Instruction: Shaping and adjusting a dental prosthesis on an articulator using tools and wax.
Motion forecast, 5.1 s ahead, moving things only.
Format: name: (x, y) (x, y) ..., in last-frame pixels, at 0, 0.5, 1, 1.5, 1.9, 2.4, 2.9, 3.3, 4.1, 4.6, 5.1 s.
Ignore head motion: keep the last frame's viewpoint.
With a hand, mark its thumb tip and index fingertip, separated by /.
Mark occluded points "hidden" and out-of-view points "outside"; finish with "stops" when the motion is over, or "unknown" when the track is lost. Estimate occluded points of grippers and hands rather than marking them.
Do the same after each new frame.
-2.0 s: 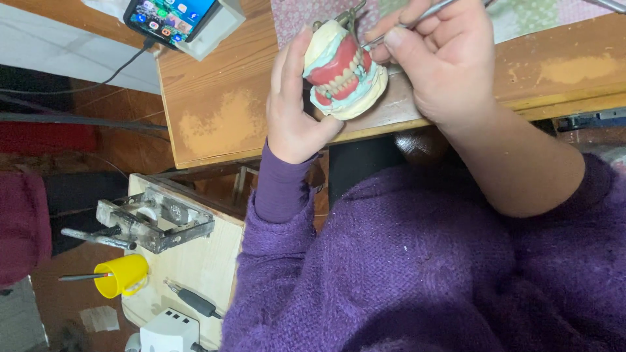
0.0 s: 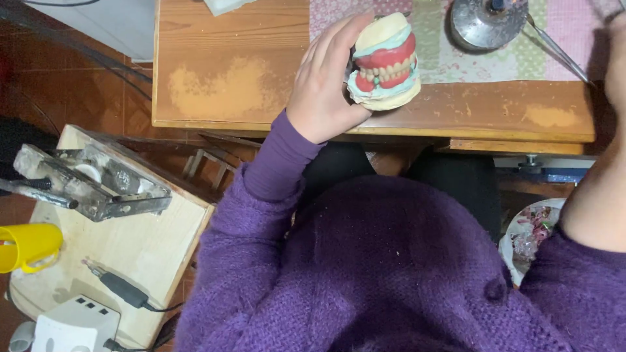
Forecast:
dental articulator with wax dentures: (383, 65) (383, 65) (416, 68) (420, 48) (423, 63) (428, 67) (426, 67) (428, 73) stops
double-ended metal wax spatula: (558, 51) (549, 47) (550, 41) (572, 17) (574, 14) (578, 8) (581, 3) (573, 35) (555, 46) (539, 70) (521, 83)
left hand: (367, 100)/(367, 17) (387, 103)/(361, 16) (412, 149)/(386, 15) (427, 129)/outside (424, 125)/(398, 8) (432, 127)/(403, 12) (428, 128)/(404, 13) (430, 135)/(409, 19) (428, 142)/(406, 20) (429, 143)/(406, 17) (430, 143)/(411, 18)
right hand: (625, 21)/(598, 29) (551, 72)/(578, 57) (536, 53)/(579, 9) (589, 6)/(569, 1) outside outside outside outside/(591, 16) (605, 33)/(579, 30) (557, 66)/(544, 54) (535, 82)/(518, 73)

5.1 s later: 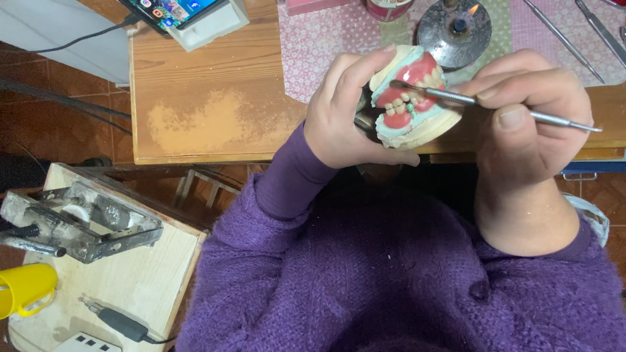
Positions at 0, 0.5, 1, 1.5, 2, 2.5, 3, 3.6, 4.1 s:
dental articulator with wax dentures: (409, 98) (408, 97) (410, 99) (412, 111) (418, 101) (415, 105) stops
double-ended metal wax spatula: hidden hidden (595, 22) outside outside hidden hidden hidden hidden
left hand: (416, 162)/(388, 51) (417, 163)/(386, 50) (417, 153)/(384, 61) (417, 149)/(382, 80) (414, 155)/(391, 71) stops
right hand: (509, 109)/(493, 100) (514, 113)/(502, 104) (556, 19)/(540, 22) (565, 23)/(547, 21) (563, 26)/(539, 17) (574, 61)/(549, 52) (524, 111)/(508, 100) (534, 109)/(517, 97) (523, 110)/(506, 95)

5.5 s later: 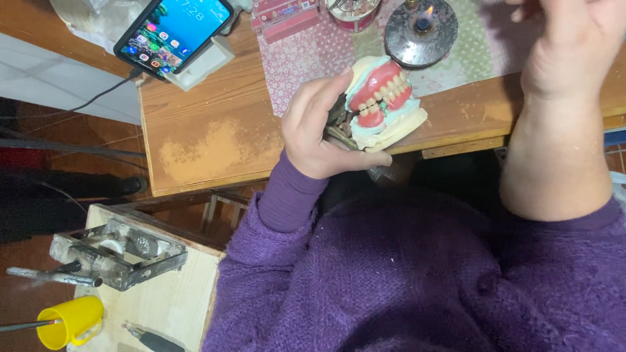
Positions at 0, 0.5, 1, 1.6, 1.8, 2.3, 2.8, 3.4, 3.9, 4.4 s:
dental articulator with wax dentures: (379, 104) (375, 103) (370, 98) (372, 100) (369, 103) (367, 108) (368, 111) (356, 116) (352, 114) (345, 116)
double-ended metal wax spatula: hidden (518, 49) (483, 50) (484, 45) stops
plastic alcohol torch bottle: hidden hidden hidden hidden (609, 21) (446, 94) (451, 92) (445, 100) (441, 102) (437, 104)
left hand: (395, 158)/(347, 74) (394, 153)/(341, 74) (389, 148)/(335, 73) (379, 144)/(337, 73) (376, 144)/(337, 77) (376, 147)/(336, 77) (375, 153)/(336, 80) (355, 167)/(311, 83) (340, 164)/(297, 81) (329, 168)/(288, 79)
right hand: outside (496, 92)/(507, 14) (500, 60)/(490, 49) outside (559, 58)/outside (418, 132)/(445, 64) (418, 123)/(454, 65) (414, 132)/(448, 74) (412, 135)/(443, 75) (407, 135)/(444, 75)

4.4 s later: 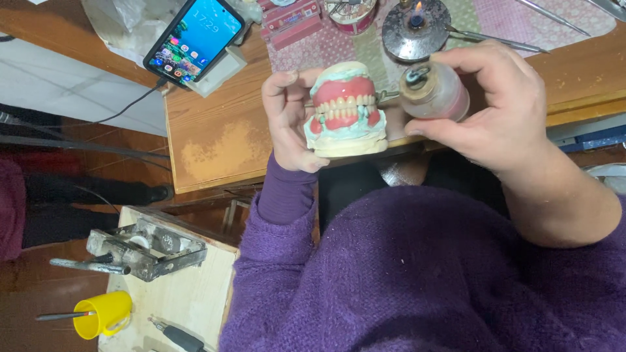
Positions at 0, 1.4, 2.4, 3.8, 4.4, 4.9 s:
dental articulator with wax dentures: (345, 110) (334, 104) (360, 110) (365, 113) (381, 115) (391, 117)
plastic alcohol torch bottle: (433, 93) (433, 104) (454, 100) hidden hidden hidden
left hand: (333, 161)/(290, 77) (324, 159)/(282, 74) (379, 151)/(337, 78) (371, 157)/(312, 94) (377, 156)/(326, 102) (381, 143)/(345, 97)
right hand: (407, 125)/(438, 64) (410, 136)/(439, 78) (420, 129)/(462, 69) outside (402, 181)/(407, 97) (378, 179)/(413, 102)

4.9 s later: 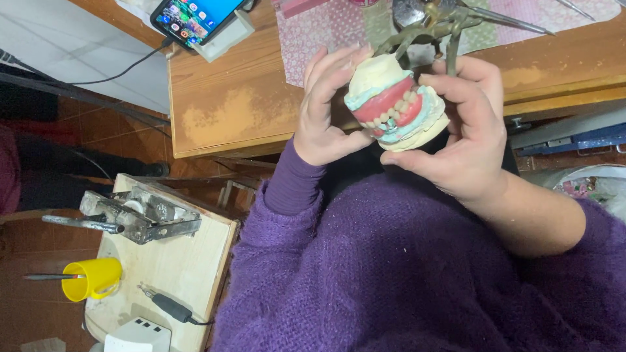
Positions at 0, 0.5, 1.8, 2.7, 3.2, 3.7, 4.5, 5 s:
dental articulator with wax dentures: (401, 96) (402, 101) (382, 120) (351, 109) (348, 114) (348, 119) (386, 170) (331, 78)
left hand: (386, 127)/(357, 71) (385, 128)/(356, 74) (372, 112)/(369, 66) (338, 91)/(309, 56) (346, 95)/(312, 58) (344, 110)/(332, 75) (372, 180)/(390, 182) (338, 88)/(346, 65)
right hand: (383, 157)/(426, 78) (384, 156)/(428, 82) (415, 150)/(401, 96) (422, 170)/(392, 104) (434, 168)/(393, 109) (432, 176)/(394, 111) (461, 122)/(418, 101) unknown

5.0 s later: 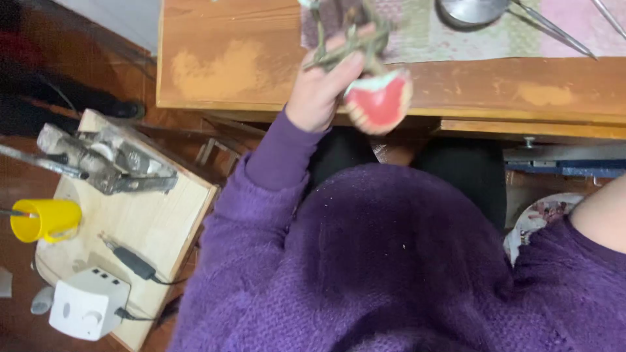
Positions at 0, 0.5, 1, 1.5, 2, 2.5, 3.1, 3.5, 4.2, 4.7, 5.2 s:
dental articulator with wax dentures: (352, 47) (310, 22) (316, 45) (316, 49) (302, 46) (293, 39) (291, 37) (286, 31) (298, 18) (344, 11) (321, 73)
plastic alcohol torch bottle: hidden hidden (418, 59) (424, 60) (427, 59) (397, 67) (401, 73) (422, 67) hidden hidden hidden
left hand: (359, 59)/(372, 34) (330, 18)/outside (354, 36)/(336, 7) (355, 44)/(353, 25) (332, 36)/(296, 5) (323, 34)/(280, 7) (319, 31)/outside (315, 26)/outside (334, 30)/outside (319, 76)/outside (301, 81)/(297, 32)

